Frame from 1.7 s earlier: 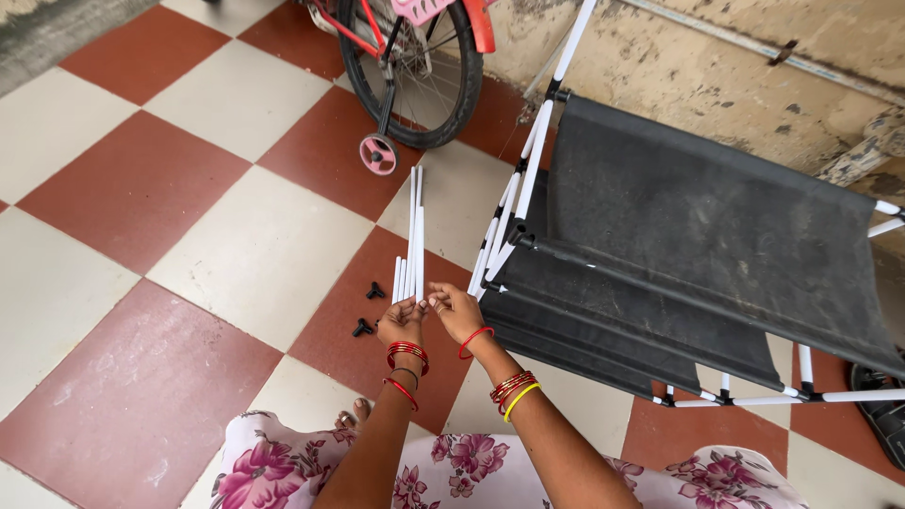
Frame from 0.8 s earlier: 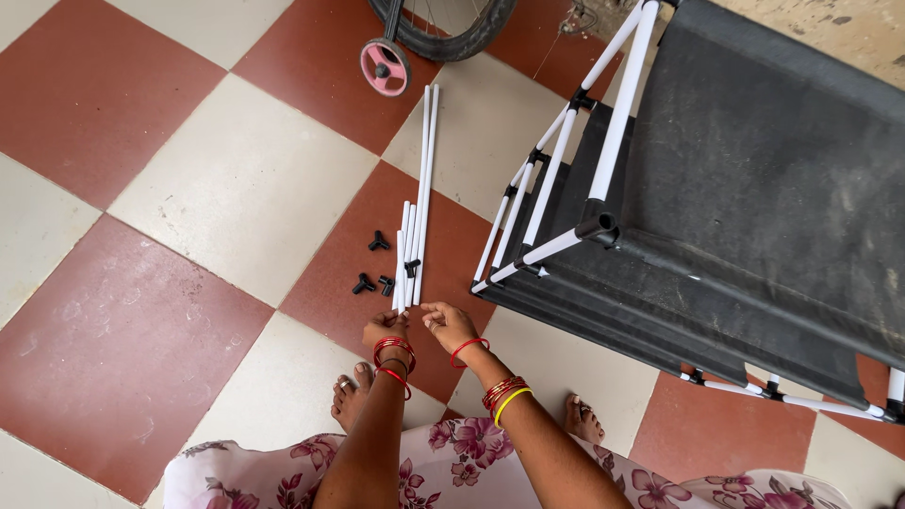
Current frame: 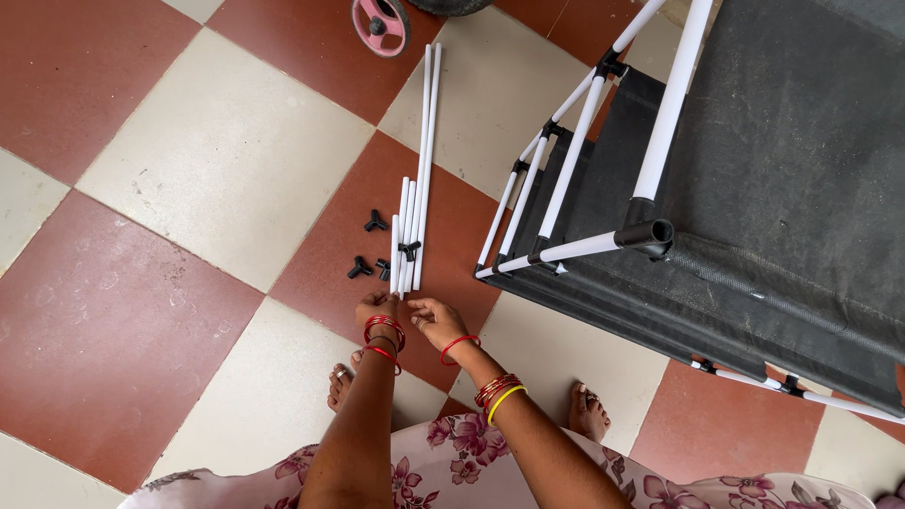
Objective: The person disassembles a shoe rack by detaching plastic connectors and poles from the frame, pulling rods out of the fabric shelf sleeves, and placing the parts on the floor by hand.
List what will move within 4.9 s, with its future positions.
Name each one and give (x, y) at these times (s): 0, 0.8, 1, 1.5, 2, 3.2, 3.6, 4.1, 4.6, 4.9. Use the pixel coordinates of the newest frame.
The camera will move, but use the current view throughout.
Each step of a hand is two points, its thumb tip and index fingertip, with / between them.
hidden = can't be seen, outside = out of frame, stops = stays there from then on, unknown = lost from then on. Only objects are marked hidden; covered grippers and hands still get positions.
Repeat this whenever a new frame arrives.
short white plastic pole: (394, 256) (415, 312) stops
left hand: (394, 295)/(386, 292) (411, 274)/(414, 270) (427, 266)/(433, 262) (480, 267)/(485, 264) (650, 301)/(671, 285) (726, 173)/(728, 84) (788, 204)/(768, 88) (793, 205)/(787, 85) (790, 212)/(792, 90) (784, 216)/(789, 90)
right hand: (415, 319)/(412, 303) (435, 298)/(433, 272) (448, 300)/(450, 270) (526, 359)/(530, 322) (775, 438)/(844, 390) outside/(868, 190) outside outside outside outside

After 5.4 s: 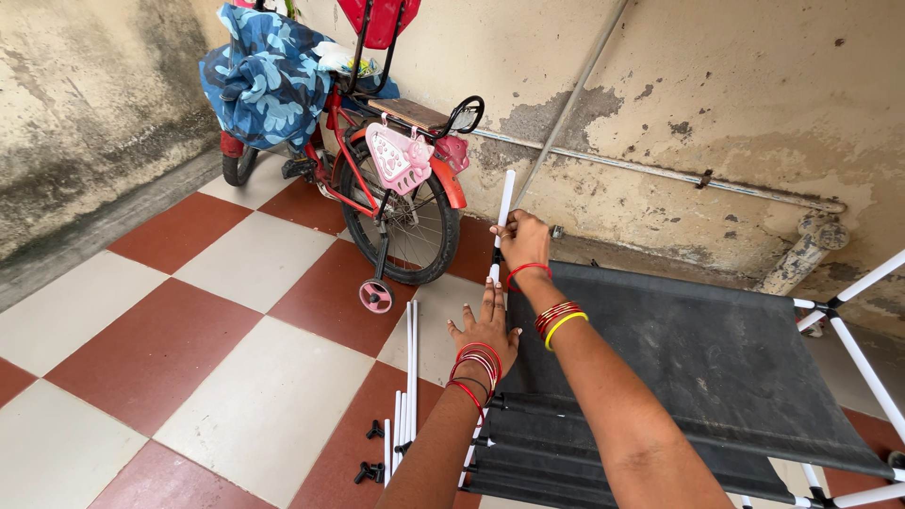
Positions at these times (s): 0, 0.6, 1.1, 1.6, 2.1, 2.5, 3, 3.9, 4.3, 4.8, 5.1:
right hand: (497, 229)/(505, 228) (470, 212)/(503, 211) (482, 193)/(505, 217) (487, 225)/(506, 225) (494, 232)/(499, 225) (486, 233)/(506, 224) (494, 233)/(505, 230) (489, 236)/(503, 234) (500, 236)/(495, 230) (485, 232)/(505, 233) (494, 229)/(496, 225)

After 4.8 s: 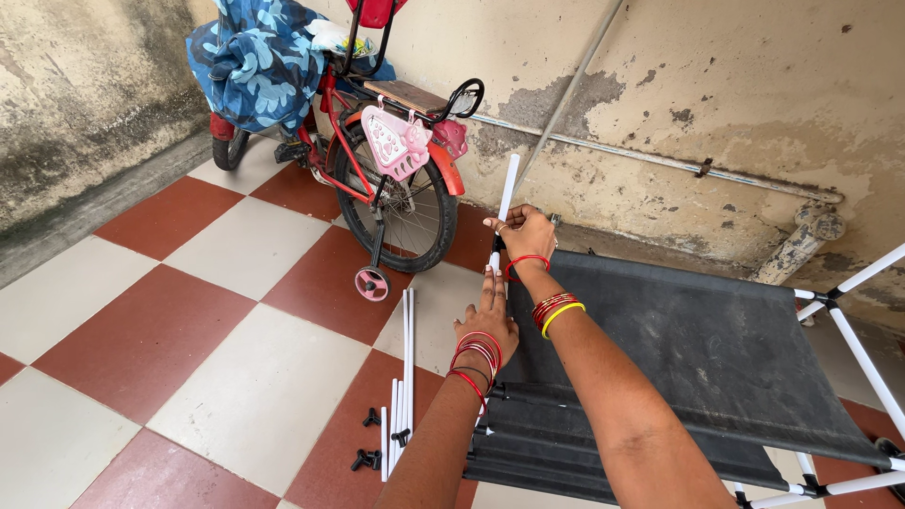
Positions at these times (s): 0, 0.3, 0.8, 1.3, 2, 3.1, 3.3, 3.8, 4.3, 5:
short white plastic pole: (506, 194) (506, 192) (507, 191) (512, 182) (529, 191) (412, 281) (390, 305) (378, 366) (384, 399) (384, 429)
left hand: (508, 324)/(496, 273) (509, 324)/(496, 273) (510, 325)/(496, 275) (509, 325)/(495, 276) (473, 285)/(464, 255) (409, 353)/(409, 338) (393, 373)/(392, 357) (379, 419)/(378, 409) (385, 439)/(382, 434) (385, 454)/(383, 453)
right hand: (487, 222)/(507, 223) (496, 219)/(498, 216) (494, 218)/(502, 203) (502, 215)/(500, 210) (510, 232)/(519, 226) (441, 340)/(443, 325) (411, 369)/(410, 354) (407, 421)/(406, 411) (415, 442)/(413, 438) (401, 466)/(398, 466)

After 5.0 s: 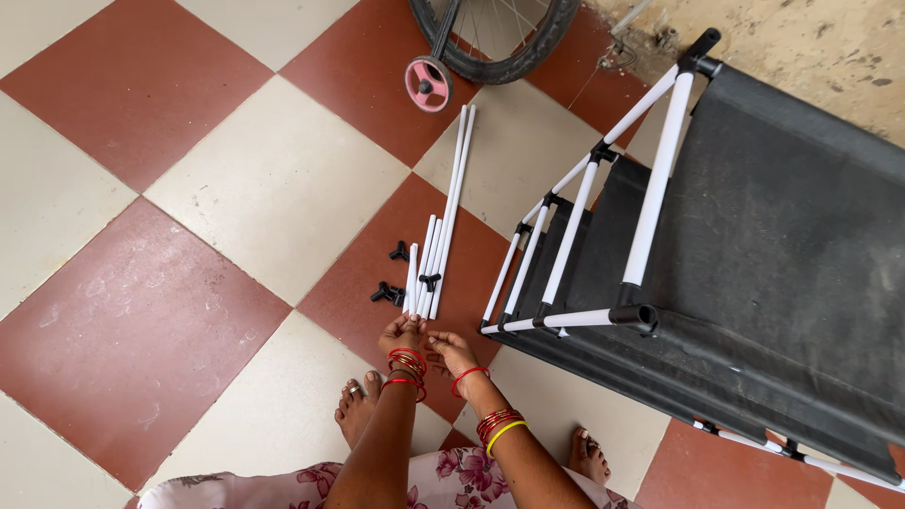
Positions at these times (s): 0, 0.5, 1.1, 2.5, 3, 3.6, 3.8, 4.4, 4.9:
left hand: (413, 315)/(410, 312) (409, 316)/(411, 316) (410, 321)/(408, 316) (640, 415)/(638, 383) (829, 502)/(819, 425) (834, 476)/(785, 399) (878, 502)/(840, 432) outside/(898, 434) outside/(904, 458)
right hand: (432, 338)/(428, 335) (436, 345)/(429, 342) (448, 330)/(436, 334) (742, 448)/(731, 418) outside/(865, 461) (889, 425)/(849, 429) (871, 410)/(818, 401) outside/(882, 451) outside

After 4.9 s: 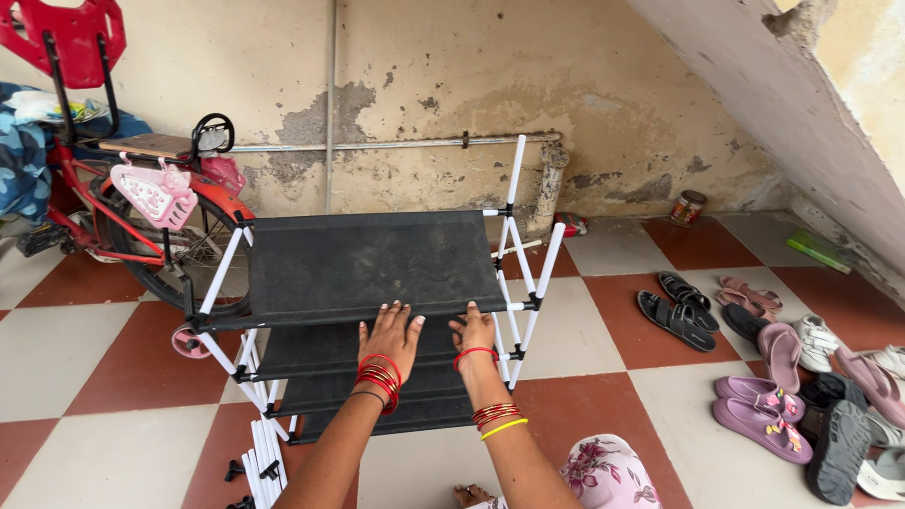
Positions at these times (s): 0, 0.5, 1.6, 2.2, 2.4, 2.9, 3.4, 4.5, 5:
left hand: (420, 317)/(405, 305) (460, 292)/(446, 286) (532, 287)/(541, 266) (530, 282)/(535, 271) (529, 282)/(533, 269) (535, 285)/(528, 277) (532, 283)/(530, 277) (536, 299)/(526, 293) (561, 301)/(539, 282)
right hand: (473, 301)/(470, 312) (498, 317)/(526, 332) (518, 313)/(526, 301) (522, 315)/(525, 299) (520, 316)/(523, 301) (517, 314)/(526, 301) (518, 316)/(524, 304) (517, 317)/(526, 307) (529, 316)/(531, 319)

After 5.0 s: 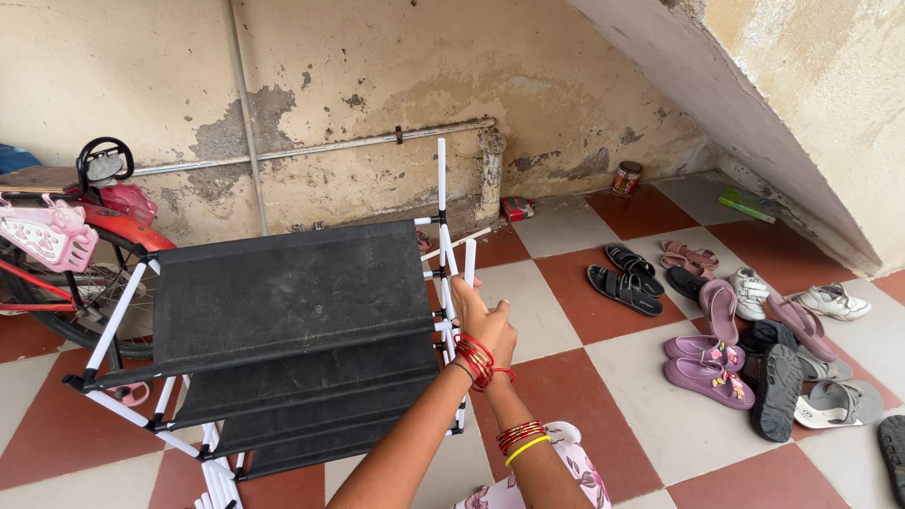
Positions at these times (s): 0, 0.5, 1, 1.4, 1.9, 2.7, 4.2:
left hand: (503, 302)/(477, 285) (490, 289)/(475, 293) (493, 297)/(472, 293) (483, 297)/(470, 288) (477, 299)/(473, 289) (489, 302)/(481, 284) (482, 291)/(471, 286)

